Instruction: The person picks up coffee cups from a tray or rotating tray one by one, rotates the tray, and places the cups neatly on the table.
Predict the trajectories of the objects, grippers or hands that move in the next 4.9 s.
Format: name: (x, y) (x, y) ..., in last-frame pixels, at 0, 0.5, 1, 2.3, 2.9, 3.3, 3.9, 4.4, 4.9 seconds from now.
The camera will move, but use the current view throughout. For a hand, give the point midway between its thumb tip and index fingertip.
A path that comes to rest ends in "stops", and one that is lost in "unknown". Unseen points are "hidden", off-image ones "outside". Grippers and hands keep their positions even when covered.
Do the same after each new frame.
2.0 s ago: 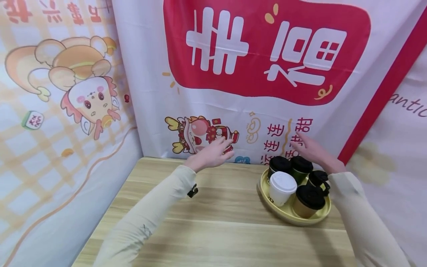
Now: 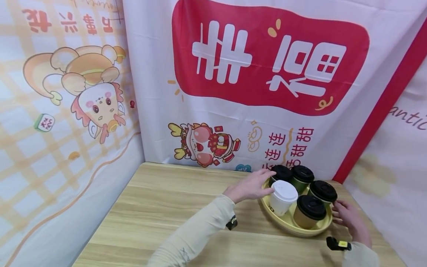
white lidded coffee cup: (283, 197) (283, 197) (283, 198) (285, 198) (283, 191) (277, 188) (270, 186) (258, 182) (241, 180)
left hand: (271, 180) (280, 185) (286, 187) (288, 192) (284, 183) (277, 179) (268, 176) (254, 172) (238, 170)
right hand: (331, 200) (327, 204) stops

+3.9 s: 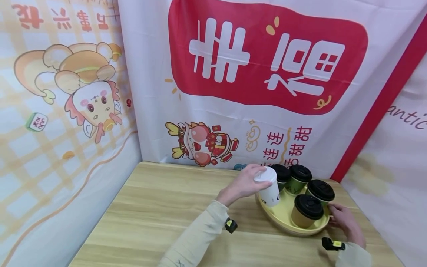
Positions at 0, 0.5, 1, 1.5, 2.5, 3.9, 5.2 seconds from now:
white lidded coffee cup: (268, 186) (255, 182) (239, 179) (222, 179) (184, 171) (148, 180) (147, 181)
left hand: (266, 176) (252, 172) (236, 169) (219, 169) (180, 162) (147, 169) (161, 159)

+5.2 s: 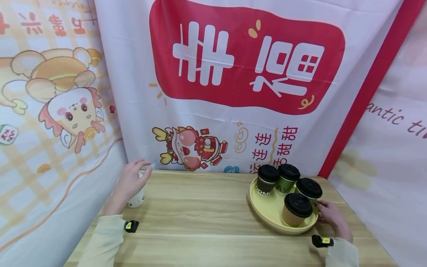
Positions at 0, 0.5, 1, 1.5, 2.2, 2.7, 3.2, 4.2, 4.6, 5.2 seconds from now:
left hand: (148, 166) (174, 166) (193, 170) (212, 177) (229, 182) (241, 188) (246, 193) stops
right hand: (312, 202) (312, 203) (312, 203) (312, 203) (312, 203) (312, 203) (312, 204) (312, 206) (316, 212) (312, 219)

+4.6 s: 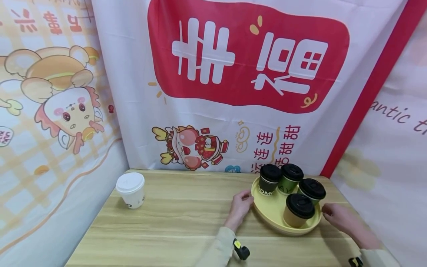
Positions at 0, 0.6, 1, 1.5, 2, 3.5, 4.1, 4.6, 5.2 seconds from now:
brown coffee cup with black lid: (298, 211) (298, 211) (299, 211) (296, 211) (290, 210) (284, 207) (279, 205) stops
right hand: (319, 213) (315, 220) (309, 226) (304, 230) (297, 230) (298, 231) (293, 232) (314, 229) (314, 224)

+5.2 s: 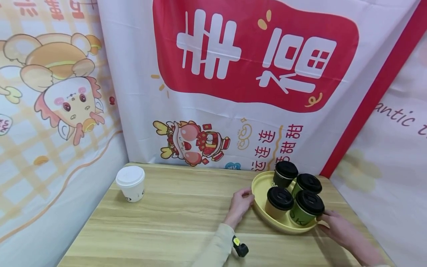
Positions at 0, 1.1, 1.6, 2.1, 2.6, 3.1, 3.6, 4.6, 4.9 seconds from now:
brown coffee cup with black lid: (279, 203) (271, 194) stops
left hand: (250, 192) (250, 192) (250, 193) (250, 193) (250, 193) (250, 193) (250, 194) (248, 188) (250, 183)
right hand: (314, 224) (299, 231) (315, 222) (327, 205) (322, 199) (321, 203) (319, 203) (316, 207) (316, 207)

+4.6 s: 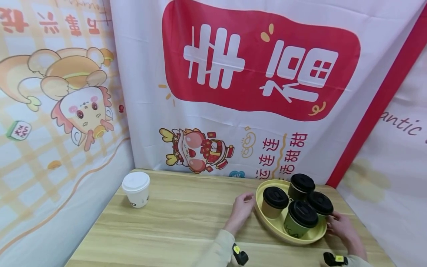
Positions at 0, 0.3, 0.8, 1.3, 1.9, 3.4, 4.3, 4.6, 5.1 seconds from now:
brown coffee cup with black lid: (274, 202) (274, 202) (274, 202) (275, 203) (274, 203) (269, 195) (231, 194) (216, 200) (196, 201)
left hand: (251, 195) (254, 190) (269, 188) (276, 193) (285, 197) (275, 186) (236, 185) (221, 191) (200, 191)

